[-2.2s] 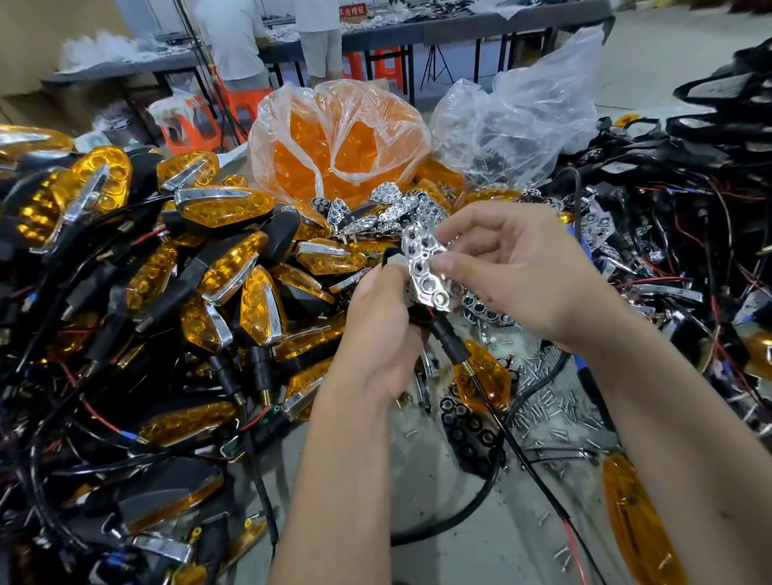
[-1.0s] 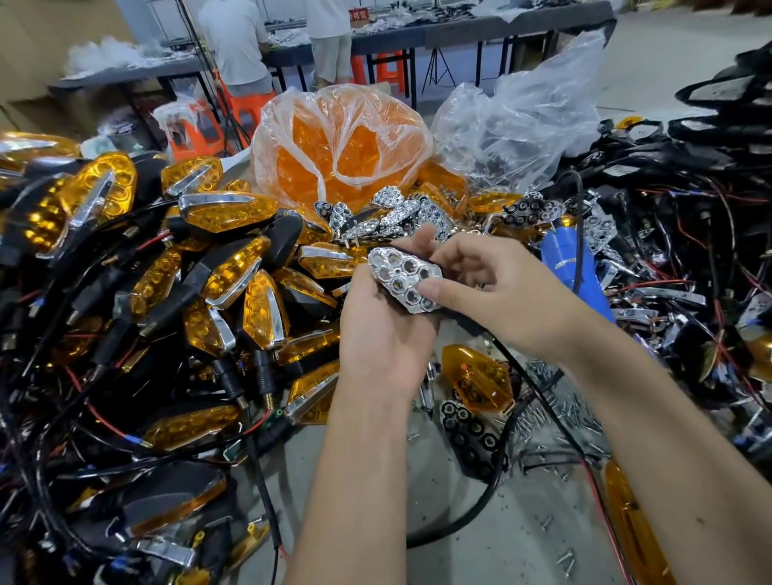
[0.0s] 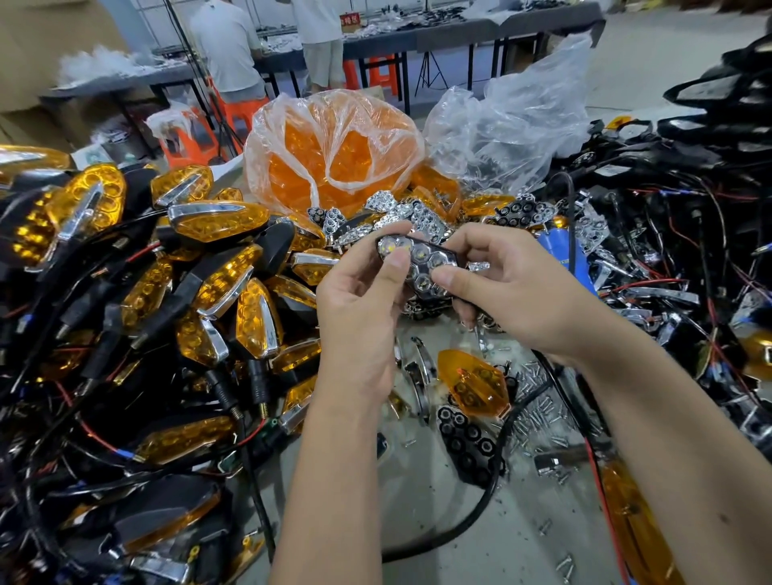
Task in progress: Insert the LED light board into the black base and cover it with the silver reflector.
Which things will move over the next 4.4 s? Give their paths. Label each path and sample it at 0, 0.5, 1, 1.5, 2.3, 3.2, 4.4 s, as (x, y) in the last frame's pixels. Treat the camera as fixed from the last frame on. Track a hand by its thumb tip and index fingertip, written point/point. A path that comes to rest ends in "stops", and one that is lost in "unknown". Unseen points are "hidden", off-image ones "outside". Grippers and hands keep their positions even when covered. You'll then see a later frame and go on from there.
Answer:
black lamp base with cable: (428, 275) (436, 287) (450, 311) (454, 319) (449, 311) stops
silver reflector: (417, 263) (433, 270) (466, 280) (481, 277) (490, 277) (491, 264) (489, 262)
left hand: (405, 256)/(411, 233) (427, 250)/(424, 262) (453, 264)/(442, 281) (465, 281)/(455, 288) (414, 278)/(412, 274) (416, 275)/(423, 268) (411, 272)/(419, 260)
right hand: (435, 271)/(446, 275) (419, 300)/(428, 258) (435, 311)/(450, 280) (442, 324)/(439, 274) (485, 254)/(466, 267) (444, 285)/(455, 287) (441, 286)/(451, 290)

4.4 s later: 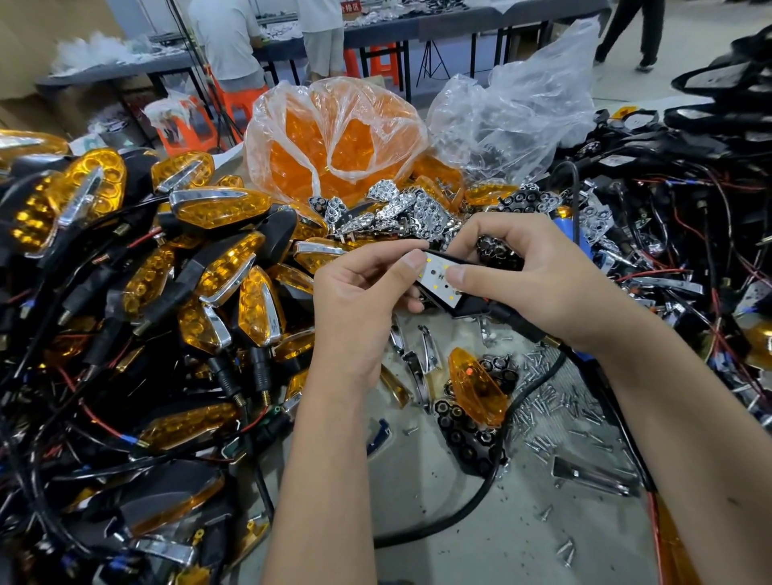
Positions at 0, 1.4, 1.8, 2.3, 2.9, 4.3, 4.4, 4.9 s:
black lamp base with cable: (456, 296) (453, 310) (454, 314) (478, 257) (474, 257) (464, 274) (452, 316) (443, 324)
white LED board: (439, 280) (446, 294) (447, 299) (481, 241) (475, 245) (465, 263) (451, 303) (441, 313)
silver reflector: (495, 250) (484, 255) (483, 267) (534, 221) (543, 214) (527, 220) (498, 247) (483, 257)
left hand: (415, 260)/(423, 248) (433, 251)/(437, 244) (431, 251)/(443, 255) (472, 256)/(489, 275) (465, 255)/(475, 283) (405, 232)/(434, 255) (343, 228)/(385, 241) (323, 236)/(361, 247)
right hand: (446, 274)/(455, 278) (429, 261)/(434, 246) (429, 271)/(447, 278) (483, 211)/(492, 223) (489, 212)/(493, 228) (472, 230)/(487, 244) (446, 269)/(463, 276) (433, 279)/(444, 288)

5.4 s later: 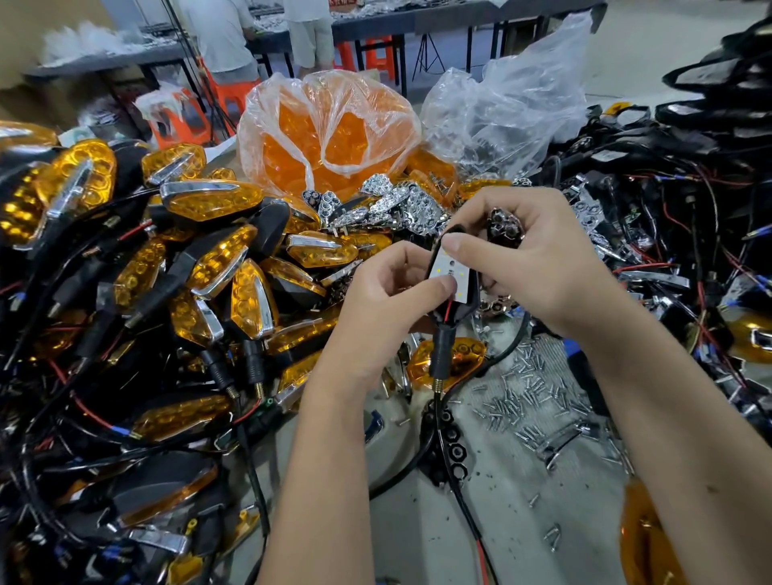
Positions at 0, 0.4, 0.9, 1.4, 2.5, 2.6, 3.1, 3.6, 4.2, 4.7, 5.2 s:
black lamp base with cable: (451, 285) (452, 283) (449, 315) (461, 300) (437, 305) (432, 305) (437, 308) (439, 308) (416, 279) (431, 267) (433, 263)
white LED board: (451, 273) (451, 272) (446, 303) (460, 290) (426, 281) (419, 278) hidden hidden hidden hidden hidden
silver reflector: (504, 227) (505, 224) (490, 243) (499, 234) (454, 257) (448, 262) (432, 288) (432, 287) (410, 261) (424, 255) (421, 251)
left hand: (452, 281)/(452, 279) (455, 280)/(448, 280) (445, 288)/(461, 271) (450, 262)/(483, 234) (418, 263)/(445, 259) (415, 257)/(443, 257) (407, 254)/(444, 256) (418, 255)/(448, 250) (400, 247)/(428, 228) (390, 226)/(448, 233) (398, 233)/(409, 221)
right hand: (448, 238)/(458, 249) (449, 239)/(454, 247) (439, 266)/(443, 272) (452, 252)/(457, 266) (440, 250)/(439, 220) (435, 256)/(441, 229) (417, 286)/(426, 261) (418, 284)/(418, 259) (412, 272)/(440, 243) (426, 266)/(435, 269) (431, 242)/(448, 260)

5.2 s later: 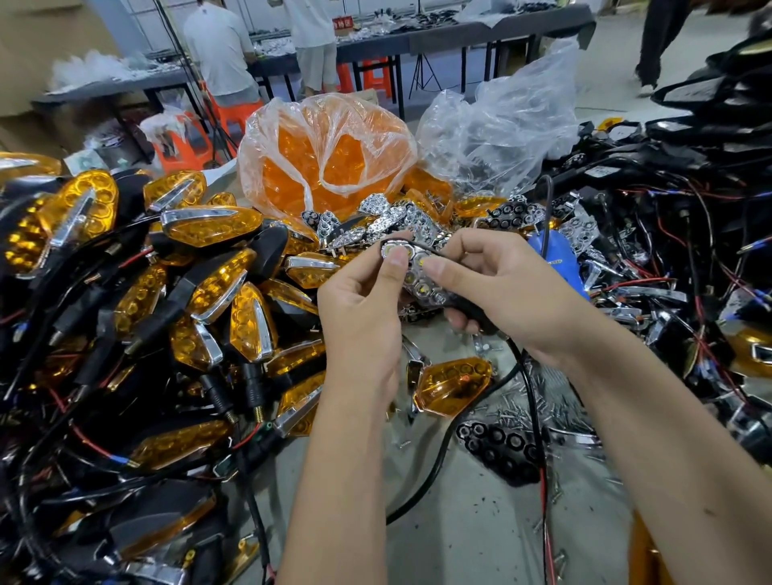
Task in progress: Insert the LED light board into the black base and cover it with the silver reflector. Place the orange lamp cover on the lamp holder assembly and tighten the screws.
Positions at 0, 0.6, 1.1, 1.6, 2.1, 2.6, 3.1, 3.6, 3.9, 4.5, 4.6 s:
black lamp base with cable: (429, 283) (416, 280) (406, 295) (404, 317) (394, 317) (396, 319) (407, 319) (434, 333) stops
silver reflector: (417, 271) (410, 269) (398, 282) (395, 302) (385, 299) (385, 297) (395, 297) hidden hidden hidden hidden
orange lamp cover: (452, 386) (452, 386) (452, 386) (452, 386) (443, 388) (473, 269) (470, 243) (431, 299) (436, 307) stops
left hand: (395, 254)/(406, 242) (390, 249)/(404, 274) (374, 247)/(407, 257) (384, 265)/(404, 270) (379, 267)/(396, 267) (404, 280)/(398, 271) (415, 295)/(409, 274) (429, 296)/(458, 280) (431, 297)/(460, 284) (432, 293)/(460, 287) (431, 289)/(459, 283)
right hand: (427, 262)/(444, 280) (418, 264)/(436, 283) (409, 292)/(415, 310) (414, 308)/(434, 327) (452, 397)/(457, 379) (454, 243)/(456, 239) (476, 199)/(465, 240) (406, 252)/(419, 275) (411, 259)/(420, 289) (422, 256)/(436, 289) (429, 252)/(439, 289)

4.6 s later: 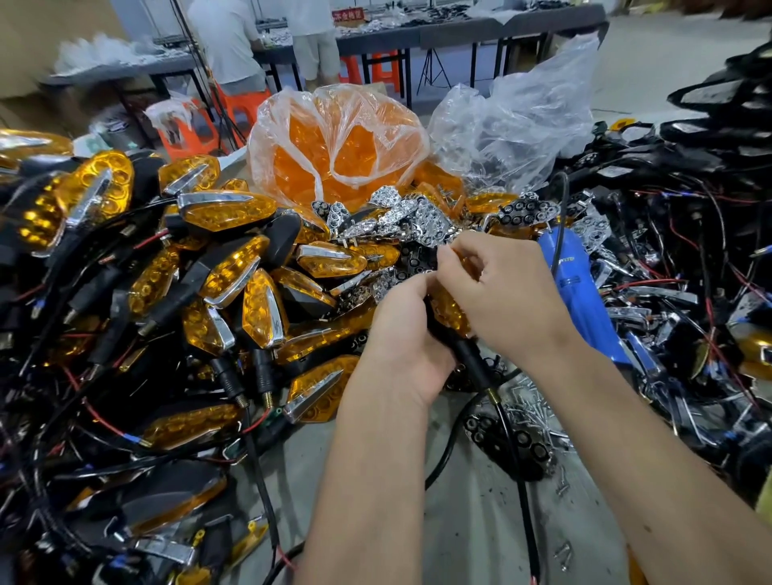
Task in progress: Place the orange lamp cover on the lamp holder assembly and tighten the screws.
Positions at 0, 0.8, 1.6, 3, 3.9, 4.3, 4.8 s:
black lamp base with cable: (446, 328) (444, 319) (455, 255) (450, 240) (435, 236) (428, 242) (440, 314)
orange lamp cover: (450, 299) (442, 289) (477, 257) (467, 252) (430, 254) (424, 260) (438, 291)
left hand: (443, 281)/(472, 276) (392, 228)/(460, 257) (463, 244)/(473, 258) (460, 252)/(440, 220) (387, 238)/(404, 215) (389, 244)/(404, 228) (380, 217)/(429, 244)
right hand: (445, 244)/(452, 281) (433, 247)/(398, 263) (485, 217)/(456, 213) (473, 230)/(454, 215) (426, 264)/(428, 209) (425, 261)/(424, 221) (445, 243)/(442, 311)

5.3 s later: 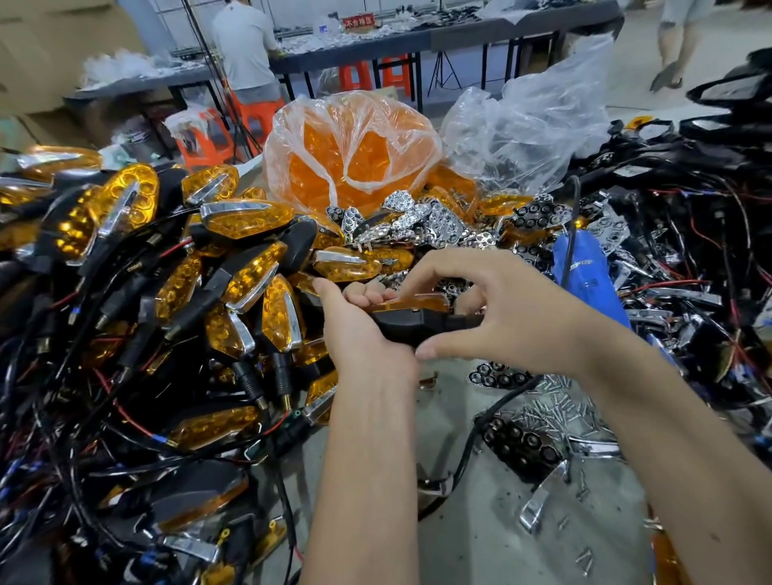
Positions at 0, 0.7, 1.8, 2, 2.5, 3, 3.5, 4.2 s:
black lamp base with cable: (413, 326) (403, 306) (382, 307) (380, 307) (381, 310) (437, 319) (439, 318) (444, 320)
orange lamp cover: (413, 304) hidden (396, 279) (393, 282) (394, 281) hidden hidden hidden
left hand: (319, 272)/(360, 305) (322, 242)/(362, 282) (398, 261)/(408, 280) (396, 262)/(406, 283) (398, 262)/(407, 283) (436, 278)/(456, 297) (433, 271)/(466, 305) (437, 274)/(470, 305)
right hand: (421, 351)/(408, 305) (425, 303)/(426, 295) (479, 403)/(479, 406) (485, 403)/(489, 408) (492, 395)/(492, 404) (479, 289)/(483, 294) (465, 290)/(460, 288) (454, 291)/(451, 293)

